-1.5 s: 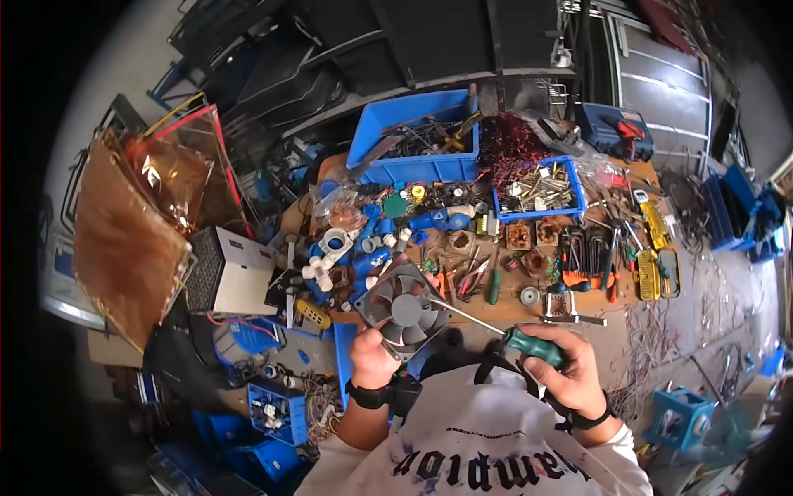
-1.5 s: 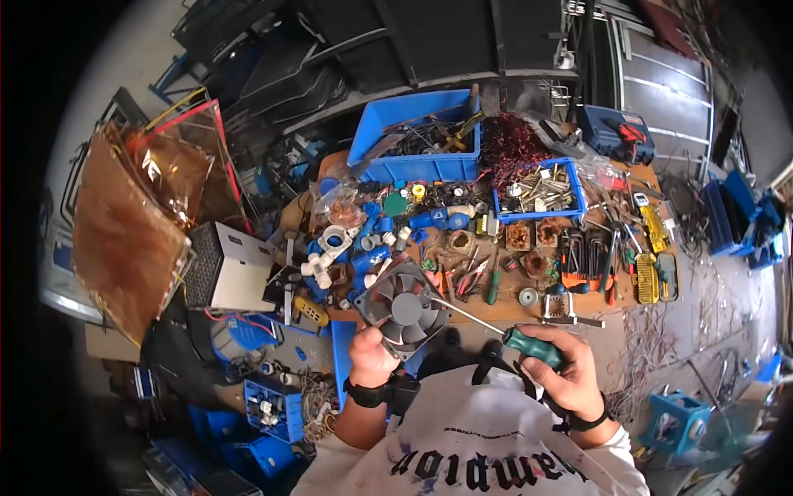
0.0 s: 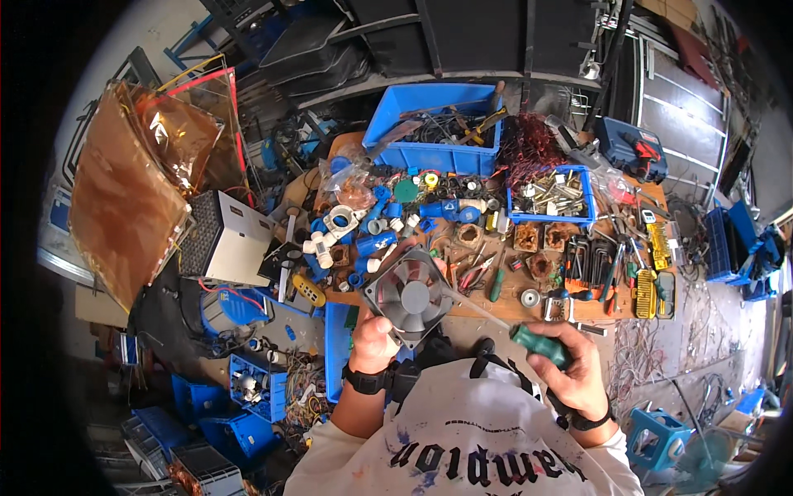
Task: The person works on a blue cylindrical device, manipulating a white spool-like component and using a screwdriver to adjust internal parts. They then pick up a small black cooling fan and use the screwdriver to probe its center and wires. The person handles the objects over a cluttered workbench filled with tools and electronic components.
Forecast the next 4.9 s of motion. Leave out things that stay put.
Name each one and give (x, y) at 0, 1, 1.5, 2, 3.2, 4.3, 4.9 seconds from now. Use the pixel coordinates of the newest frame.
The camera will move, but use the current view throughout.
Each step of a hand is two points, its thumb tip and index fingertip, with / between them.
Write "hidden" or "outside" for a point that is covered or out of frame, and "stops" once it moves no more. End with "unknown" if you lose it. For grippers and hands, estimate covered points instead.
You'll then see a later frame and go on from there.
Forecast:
small black cooling fan: (414, 296) (424, 301) (426, 300) (406, 284) (448, 322) (470, 325) (469, 334)
green-handled screwdriver: (514, 330) (523, 343) (520, 343) (533, 333) (529, 315) stops
left hand: (387, 319)/(411, 240) (422, 344)/(416, 243) (423, 342)/(415, 245) (349, 287)/(422, 243) (385, 331)/(461, 262) (412, 324)/(470, 260) (419, 348)/(474, 266)
right hand: (530, 365)/(527, 334) (544, 370)/(538, 340) (542, 366)/(537, 338) (548, 360)/(546, 333) (522, 355)/(537, 327) (522, 342)/(534, 315) (523, 350)/(536, 318)

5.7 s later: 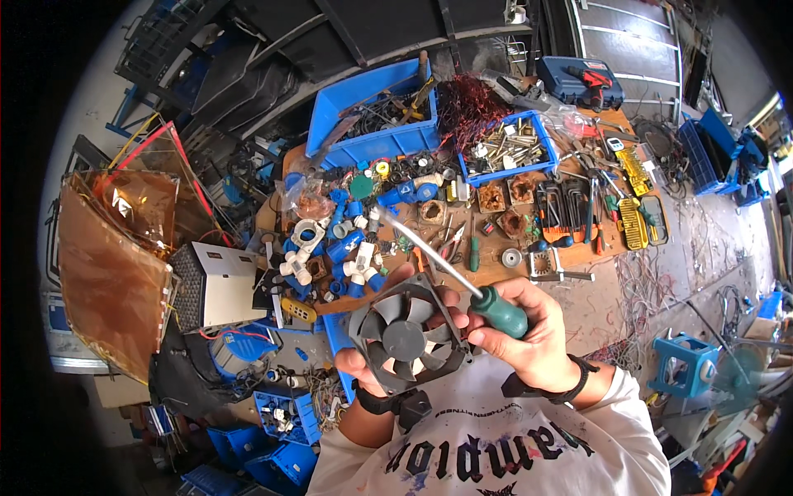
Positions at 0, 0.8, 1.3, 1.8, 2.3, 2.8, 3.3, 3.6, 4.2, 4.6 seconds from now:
small black cooling fan: (406, 337) (363, 306) (323, 276) (293, 268) (303, 253) (350, 263) (361, 262) (367, 260) (356, 278) (350, 282)
green-handled screwdriver: (472, 290) (506, 260) (526, 244) (443, 251) (390, 269) (385, 247) (394, 246) (407, 243) (404, 259) (395, 265)
left hand: (337, 367)/(400, 262) (311, 317)/(371, 249) (275, 290)/(323, 245) (328, 276)/(255, 249) (333, 272)/(272, 227) (364, 291)/(322, 219) (373, 289)/(334, 218) (326, 278)/(295, 238) (320, 273)/(329, 255) (316, 276)/(323, 264)
right hand: (473, 342)/(478, 301) (501, 318)/(509, 283) (527, 287)/(529, 266) (448, 294)/(452, 272) (383, 310)/(395, 290) (366, 280)/(385, 264) (378, 276)/(395, 263) (391, 274)/(406, 259) (388, 291)/(405, 274) (379, 294)/(395, 278)

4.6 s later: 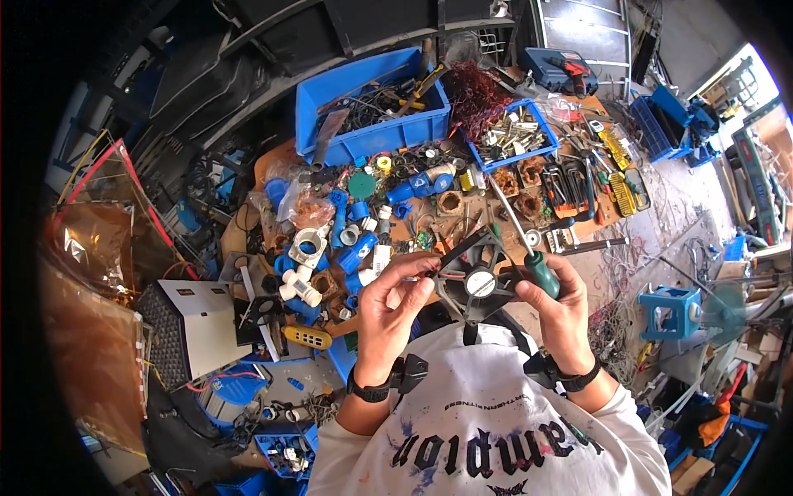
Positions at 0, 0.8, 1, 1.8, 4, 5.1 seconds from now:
left hand: (429, 283)/(432, 265) (432, 286)/(433, 270) (429, 285)/(430, 269) (435, 285)/(434, 280) (431, 280)/(430, 275) (427, 286)/(427, 282)

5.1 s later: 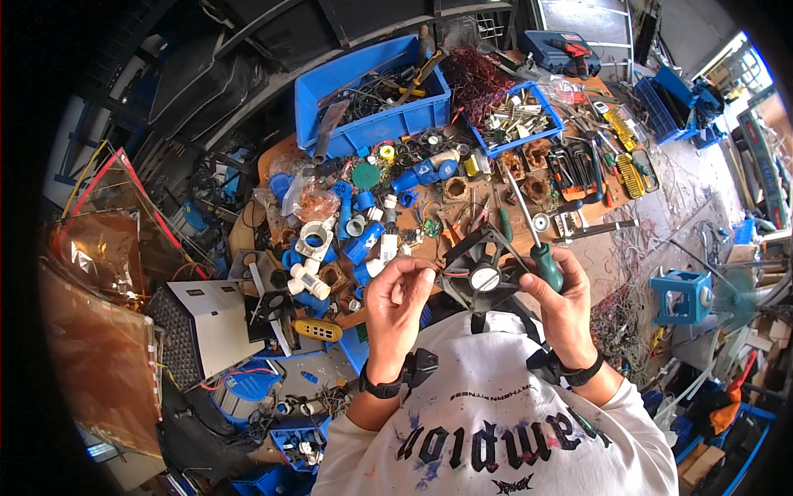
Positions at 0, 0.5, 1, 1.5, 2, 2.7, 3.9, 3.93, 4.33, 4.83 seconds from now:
small black cooling fan: (483, 273) (486, 270) (483, 256) (454, 267) (423, 284) (409, 269) (538, 236) (539, 238) (496, 245) (415, 286)
green-handled screwdriver: (537, 241) (541, 238) (537, 237) (485, 294) (472, 295) (506, 292) (608, 242) (607, 245) (601, 211) (538, 247)
left hand: (431, 273)/(431, 269) (430, 277)/(428, 266) (469, 294)/(452, 252) (483, 311)/(438, 240) (423, 304)/(418, 237) (393, 300)/(395, 244) (551, 272)/(505, 207) (553, 271)/(506, 207) (504, 273)/(469, 225) (415, 274)/(417, 280)
right hand: (522, 277)/(533, 253) (527, 277)/(538, 255) (520, 276)/(538, 254) (487, 312)/(500, 290) (471, 321)/(485, 295) (527, 315)/(524, 284) (627, 258)/(620, 234) (626, 261)/(618, 237) (619, 226)/(613, 208) (555, 253)/(547, 249)

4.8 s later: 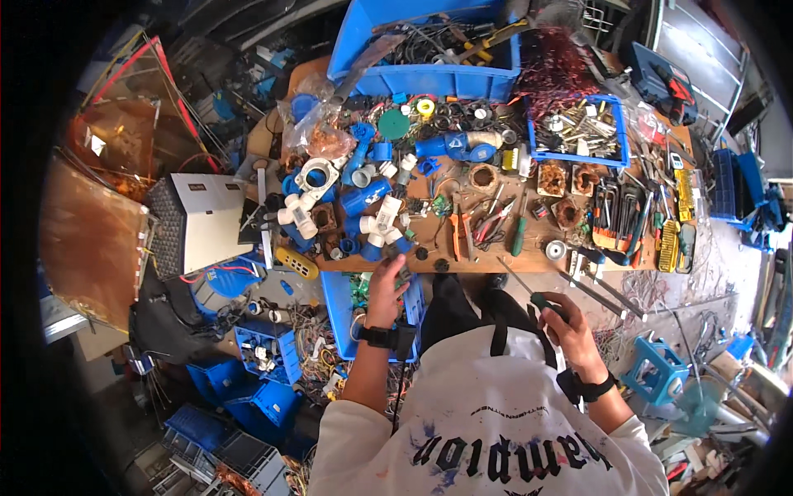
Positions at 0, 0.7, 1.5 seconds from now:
small black cooling fan: (395, 268) (437, 221) (415, 186)
green-handled screwdriver: (532, 294) (516, 318) (516, 324)
left hand: (398, 257)/(401, 260) (445, 239)/(433, 201) (428, 192)/(408, 176)
right hand: (544, 311)/(541, 299) (520, 321)/(523, 317) (520, 329)/(525, 324)

